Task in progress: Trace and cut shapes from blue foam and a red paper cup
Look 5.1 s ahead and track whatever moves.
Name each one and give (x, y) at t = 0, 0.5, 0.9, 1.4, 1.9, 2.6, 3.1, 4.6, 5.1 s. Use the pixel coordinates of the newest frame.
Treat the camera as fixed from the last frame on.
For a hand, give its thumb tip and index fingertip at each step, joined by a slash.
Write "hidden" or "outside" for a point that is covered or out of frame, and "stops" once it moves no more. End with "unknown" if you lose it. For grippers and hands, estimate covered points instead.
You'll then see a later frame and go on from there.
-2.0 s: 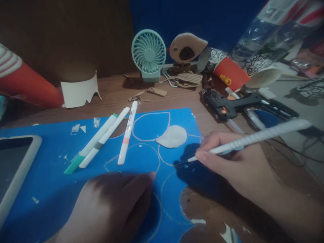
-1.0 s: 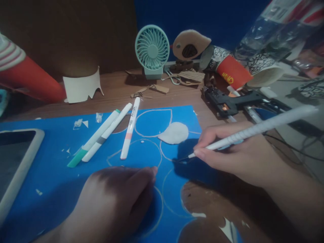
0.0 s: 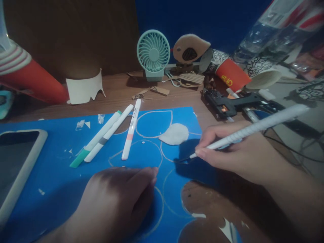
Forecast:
white craft knife: (244, 132) (243, 131) (243, 130) (243, 129) (243, 129) (241, 127) stops
right hand: (195, 152)/(201, 156) (196, 152)/(202, 156) (197, 151)/(203, 155) (197, 149)/(203, 152) (197, 151)/(204, 153) (199, 151)/(205, 150) (199, 150)/(205, 149) (198, 149)/(208, 147) (200, 149)/(209, 147)

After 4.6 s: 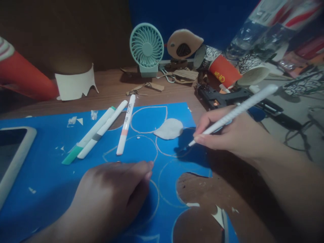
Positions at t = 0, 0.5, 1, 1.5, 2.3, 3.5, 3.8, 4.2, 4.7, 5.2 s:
white craft knife: (229, 118) (229, 117) (244, 103) (234, 117) (235, 115) (234, 113) (230, 115) (232, 115) stops
left hand: (146, 176)/(149, 166) (146, 176)/(149, 167) (143, 177)/(148, 170) (143, 176)/(149, 171) (145, 177)/(150, 172) (144, 177)/(149, 173) (144, 177)/(148, 174) (145, 177)/(147, 172) (146, 177)/(148, 172) (146, 176)/(149, 170)
right hand: (191, 142)/(201, 139) (193, 141)/(201, 139) (210, 118)/(224, 125) (199, 134)/(205, 137) (193, 137)/(201, 140) (193, 127)/(209, 138) (189, 132)/(207, 141) (189, 133)/(207, 142) unknown

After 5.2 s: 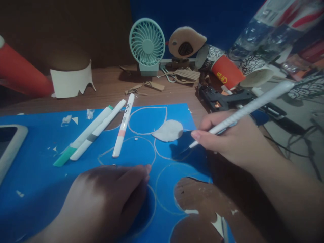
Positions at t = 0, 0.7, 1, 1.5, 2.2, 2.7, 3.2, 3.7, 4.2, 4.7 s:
white craft knife: (236, 116) (238, 116) (238, 115) (239, 115) (240, 114) (241, 116) (245, 117) (250, 119) (250, 120) (253, 122)

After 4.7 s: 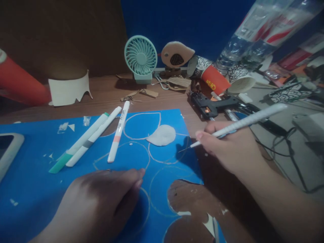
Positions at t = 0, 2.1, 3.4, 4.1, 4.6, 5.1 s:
white craft knife: (234, 127) (242, 144) (260, 153) (256, 157) (258, 151) (257, 156)
right hand: (196, 132)/(212, 148) (202, 139)/(212, 156) (208, 141)/(220, 162) (211, 142)/(219, 157) (207, 149)/(213, 155) (207, 149)/(219, 157)

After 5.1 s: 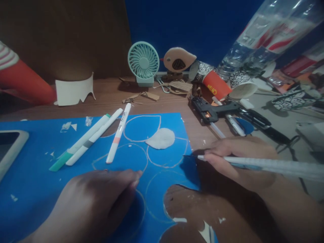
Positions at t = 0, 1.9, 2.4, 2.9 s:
white craft knife: (256, 164) (266, 190) (266, 195) hidden
right hand: (205, 154)/(217, 164) (212, 161)/(215, 173) (216, 164)/(211, 172) unknown

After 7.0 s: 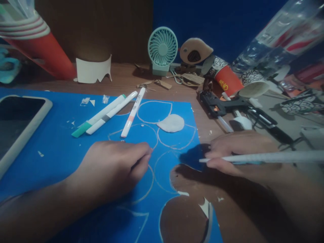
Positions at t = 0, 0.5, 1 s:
white craft knife: (261, 158) (250, 159) (249, 158)

